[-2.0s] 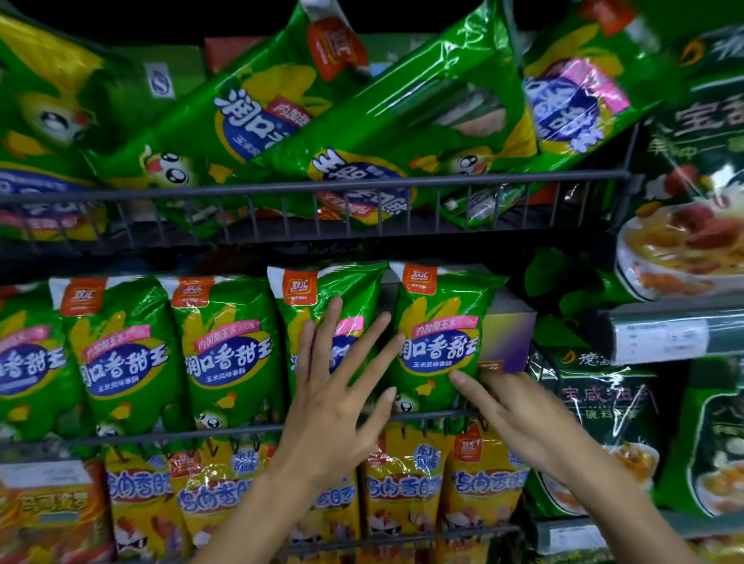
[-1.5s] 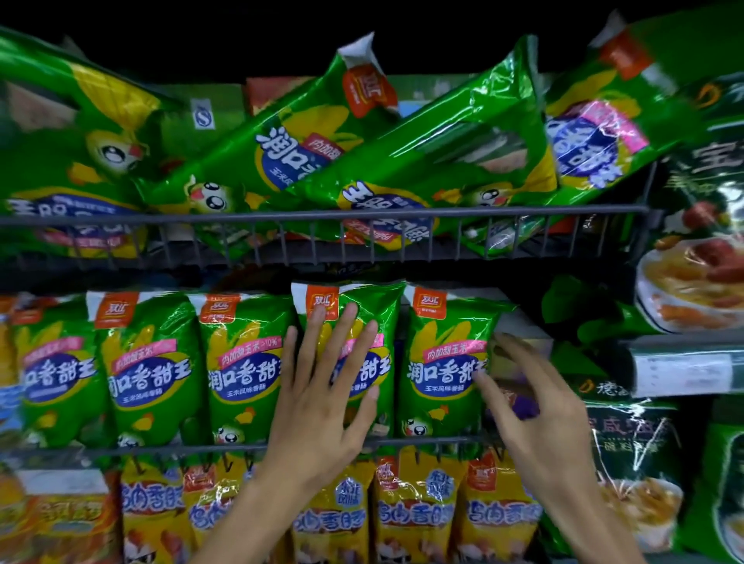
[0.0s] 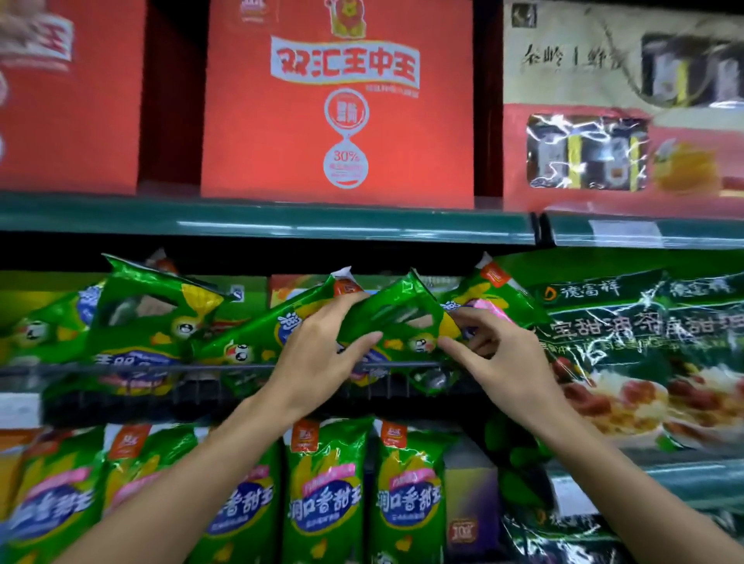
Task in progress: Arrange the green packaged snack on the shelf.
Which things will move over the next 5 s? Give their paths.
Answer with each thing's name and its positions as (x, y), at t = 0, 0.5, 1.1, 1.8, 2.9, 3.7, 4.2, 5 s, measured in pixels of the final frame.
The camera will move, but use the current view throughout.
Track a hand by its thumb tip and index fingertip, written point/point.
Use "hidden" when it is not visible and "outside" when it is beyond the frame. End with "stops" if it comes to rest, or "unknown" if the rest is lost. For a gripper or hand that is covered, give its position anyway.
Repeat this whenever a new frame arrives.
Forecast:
green corn sausage snack pack: (488, 312) (488, 312) (488, 312) (473, 317) (471, 315) (481, 308) (473, 310) (463, 312)
green corn sausage snack pack: (389, 329) (363, 310) (359, 326) stops
left hand: (379, 334)/(365, 290) (350, 314)/(331, 262) (433, 388)/(457, 354) (456, 330)/(438, 277) (449, 311)/(444, 276) (478, 322)/(450, 284) (461, 309)/(419, 281) (455, 309)/(442, 257)
right hand: (440, 344)/(448, 316) (402, 297)/(416, 264) (464, 336)/(470, 310) (486, 340)/(498, 328) (478, 338)/(489, 321) (499, 301)/(492, 295) (507, 317)/(508, 305) (492, 334)/(498, 295)

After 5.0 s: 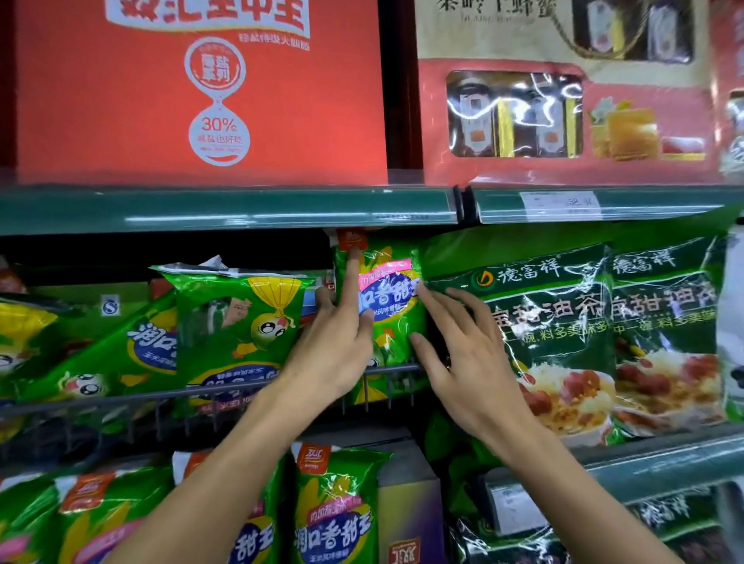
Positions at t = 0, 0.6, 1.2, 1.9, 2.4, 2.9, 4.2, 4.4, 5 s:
green corn sausage snack pack: (387, 308) (396, 309) (338, 304) stops
green corn sausage snack pack: (235, 340) (235, 340) (235, 340) (226, 331) (230, 272) (216, 243) (374, 222) (378, 229) (285, 246)
green corn sausage snack pack: (130, 352) (130, 352) (130, 352) (55, 358) outside outside (86, 379) (100, 376) (107, 345)
left hand: (374, 306)/(355, 245) (389, 343)/(392, 293) (260, 400)/(264, 358) (187, 367)/(175, 300) (178, 382)/(151, 302) (167, 330)/(165, 284) (254, 352)/(285, 349) (267, 362)/(294, 341) (229, 294)/(256, 288)
right hand: (417, 332)/(425, 286) (410, 360)/(416, 301) (374, 390)/(379, 324) (248, 339)/(270, 329) (276, 284)/(311, 297) (314, 276)/(324, 275) (397, 274)/(413, 222) (395, 283)/(412, 235) (306, 290)/(327, 251)

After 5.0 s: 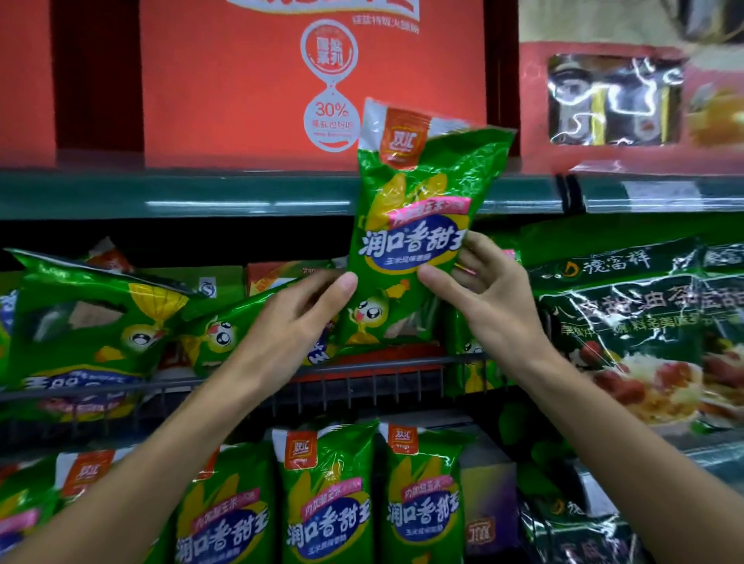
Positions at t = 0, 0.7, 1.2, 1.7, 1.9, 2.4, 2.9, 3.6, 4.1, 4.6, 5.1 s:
green corn sausage snack pack: (413, 233) (400, 292) (388, 300) (388, 301) (386, 303) (374, 306) (357, 298) stops
green corn sausage snack pack: (256, 326) (263, 335) (259, 334) (259, 334) (259, 334) (281, 337) (272, 309) (299, 270) (282, 300) (281, 307) (290, 312)
left hand: (356, 279)/(369, 274) (381, 329)/(365, 276) (389, 332)/(389, 255) (388, 328)/(396, 253) (334, 325)/(349, 266) (301, 318)/(293, 284) (254, 308)/(242, 275) (252, 290)/(229, 253) (254, 305)/(258, 264) (266, 302)/(247, 256) (268, 302)/(245, 271)
right hand: (423, 277)/(435, 238) (427, 310)/(437, 247) (394, 306)/(405, 251) (419, 321)/(421, 261) (415, 320)/(424, 257) (380, 331)/(380, 266) (372, 331)/(372, 266) (346, 337)/(347, 283) (325, 306)/(349, 253) (298, 318)/(313, 254) (322, 338)/(326, 285)

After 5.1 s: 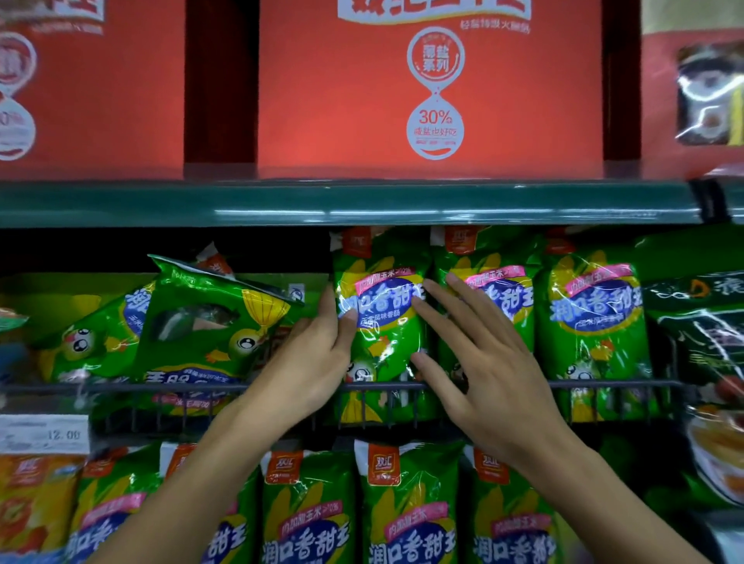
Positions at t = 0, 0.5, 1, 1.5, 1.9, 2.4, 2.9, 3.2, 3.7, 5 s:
green corn sausage snack pack: (494, 305) (494, 305) (500, 321) (486, 320) (494, 320) (493, 322) (487, 316) (502, 320) (500, 324) (453, 316)
left hand: (359, 311)/(332, 279) (376, 347)/(330, 280) (447, 355)/(437, 298) (439, 357)/(434, 301) (445, 356)/(450, 292) (458, 362)/(465, 303) (469, 339)/(476, 278) (503, 332)/(502, 274) (517, 297)/(508, 255) unknown
right hand: (417, 351)/(419, 295) (511, 336)/(529, 284) (495, 325)/(531, 343) (508, 343)/(516, 298) (515, 306)/(526, 263) (508, 314)/(514, 279) (484, 342)/(489, 281) (544, 324)/(559, 267) (549, 291)/(553, 252) unknown

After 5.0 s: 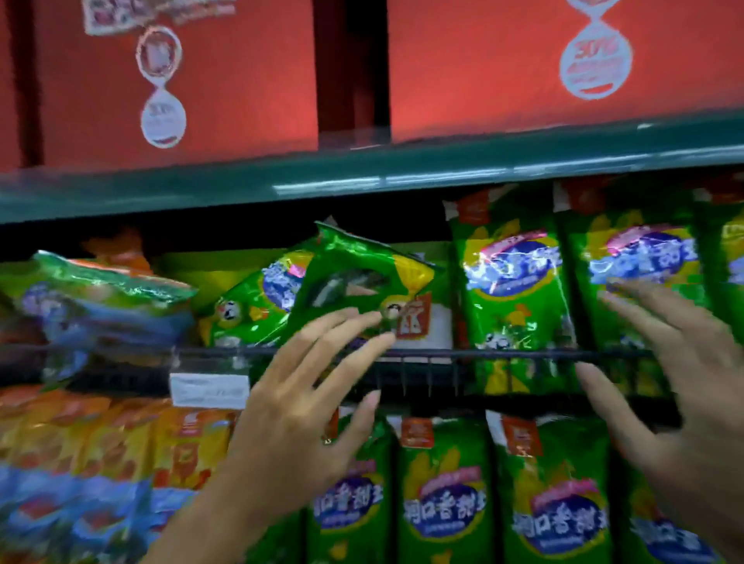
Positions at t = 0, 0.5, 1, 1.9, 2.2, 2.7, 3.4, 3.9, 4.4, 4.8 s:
green corn sausage snack pack: (355, 291) (346, 298) (373, 276) (382, 241) (366, 211) (405, 264) (491, 190) (405, 233) (400, 279) (394, 281)
green corn sausage snack pack: (262, 302) (262, 302) (262, 302) (262, 302) (262, 302) (262, 302) (283, 320) (272, 312) (276, 313) (263, 316)

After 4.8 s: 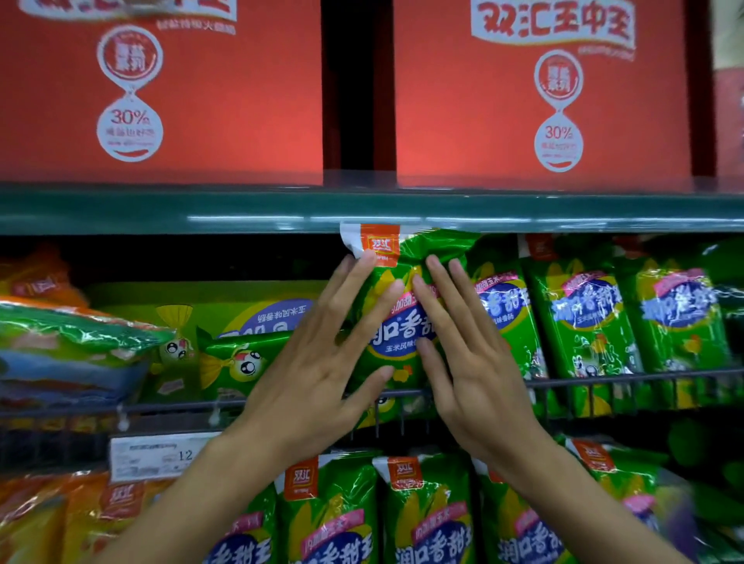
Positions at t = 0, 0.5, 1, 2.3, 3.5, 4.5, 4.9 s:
green corn sausage snack pack: (250, 363) (250, 363) (250, 363) (276, 331) (309, 292) (287, 328) (280, 334)
left hand: (393, 367)/(387, 276) (389, 337)/(372, 261) (391, 328)/(371, 262) (238, 322)/(235, 301) (260, 328)/(244, 269) (264, 337)/(254, 276) (253, 341)/(248, 309)
right hand: (421, 337)/(422, 277) (429, 347)/(448, 295) (407, 359)/(431, 297) (365, 370)/(364, 324) (350, 317)/(376, 266) (313, 353)/(340, 293) (306, 356)/(317, 297)

